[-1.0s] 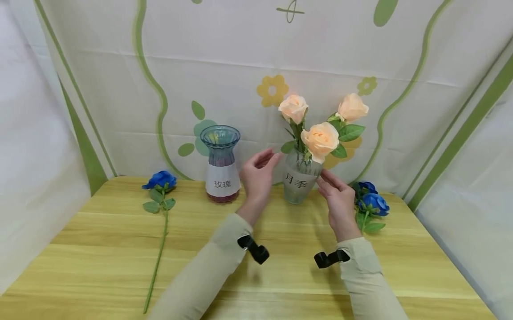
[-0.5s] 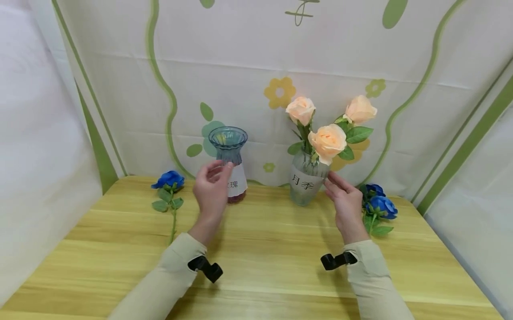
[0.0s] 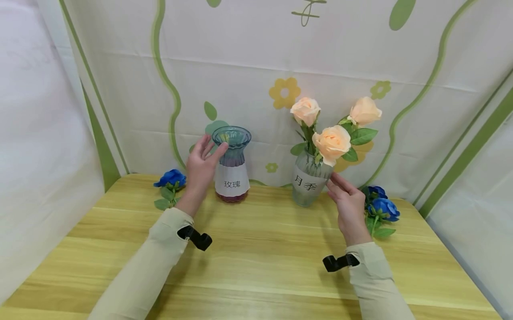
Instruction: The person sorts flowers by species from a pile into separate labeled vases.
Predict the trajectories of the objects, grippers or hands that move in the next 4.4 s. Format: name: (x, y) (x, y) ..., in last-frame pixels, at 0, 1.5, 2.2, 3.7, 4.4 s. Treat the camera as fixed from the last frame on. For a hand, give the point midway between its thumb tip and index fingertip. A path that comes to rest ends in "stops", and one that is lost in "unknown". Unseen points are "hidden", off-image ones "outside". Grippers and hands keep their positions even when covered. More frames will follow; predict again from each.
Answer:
blue rose with green stem: (377, 220) (377, 220) (372, 226) (389, 200) (396, 221)
right hand: (334, 177) (380, 223) (368, 243) (381, 218) (367, 209)

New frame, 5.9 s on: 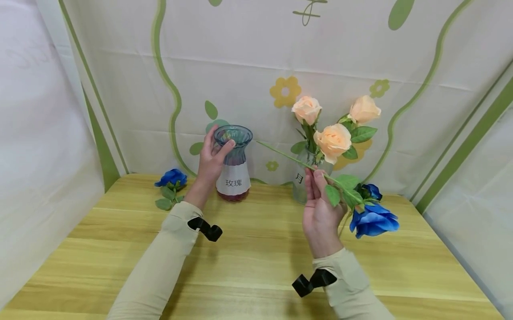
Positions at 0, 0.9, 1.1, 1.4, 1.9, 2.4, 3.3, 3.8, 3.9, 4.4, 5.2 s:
blue rose with green stem: (343, 189) (311, 170) (304, 161) (299, 150) (296, 141) (296, 131) (281, 137) (262, 131) (254, 132) (246, 131) (246, 131)
right hand: (321, 168) (285, 146) (279, 142) (273, 138) (276, 134) (273, 128) (256, 131) (247, 136) (249, 138) (270, 153) (310, 191)

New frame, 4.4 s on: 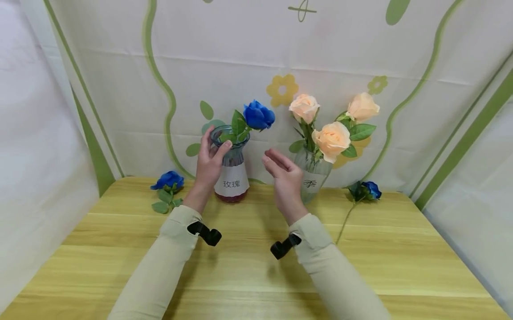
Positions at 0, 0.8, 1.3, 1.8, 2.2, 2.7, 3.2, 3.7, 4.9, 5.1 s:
blue rose with thin brownish stem: (358, 199) (358, 199) (358, 199) (358, 199) (358, 199) (360, 199) (358, 199) (363, 195) (403, 201) (401, 202)
right hand: (267, 153) (309, 191) (339, 202) (350, 216) (349, 217) (351, 220) (352, 219) (354, 212) (356, 191) (353, 191)

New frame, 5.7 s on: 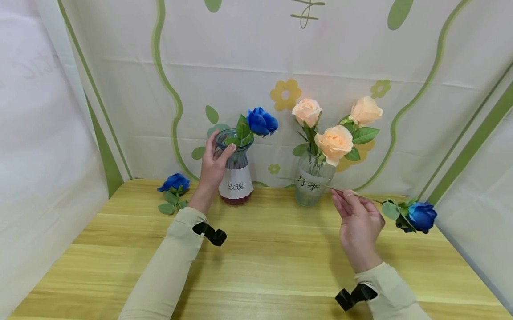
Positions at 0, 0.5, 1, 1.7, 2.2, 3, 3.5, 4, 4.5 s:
blue rose with thin brownish stem: (389, 208) (377, 207) (371, 201) (346, 187) (331, 175) (344, 169) (342, 171) (319, 158) (312, 145)
right hand: (349, 190) (336, 188) (330, 180) (305, 164) (295, 157) (303, 151) (301, 153) (282, 145) (276, 138)

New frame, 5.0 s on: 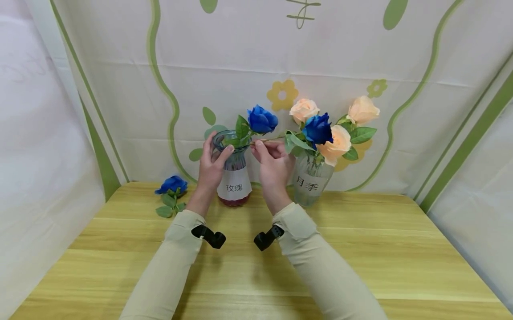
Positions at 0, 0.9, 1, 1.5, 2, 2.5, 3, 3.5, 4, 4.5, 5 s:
blue rose with thin brownish stem: (295, 138) (263, 126) (253, 128) (246, 134) stops
blue rose with green stem: (175, 204) (175, 204) (175, 204) (175, 204) (175, 204) (175, 204) (175, 204) (176, 213) (181, 207) (174, 194) (163, 178)
left hand: (221, 137) (221, 137) (221, 137) (222, 137) (217, 140) (181, 190) (175, 226) (178, 232) (180, 229) (183, 215) (181, 200)
right hand: (257, 141) (249, 134) (247, 136) (253, 155) (242, 178) stops

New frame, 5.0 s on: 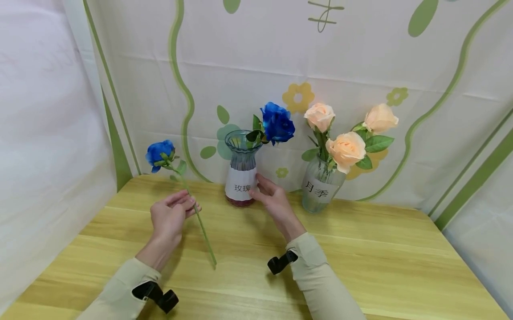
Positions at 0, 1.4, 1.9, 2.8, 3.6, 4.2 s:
blue rose with green stem: (176, 172) (132, 113) (138, 107) (169, 90) (196, 106) (198, 107)
left hand: (190, 196) (172, 114) (181, 111) (202, 109) (220, 123) (225, 128)

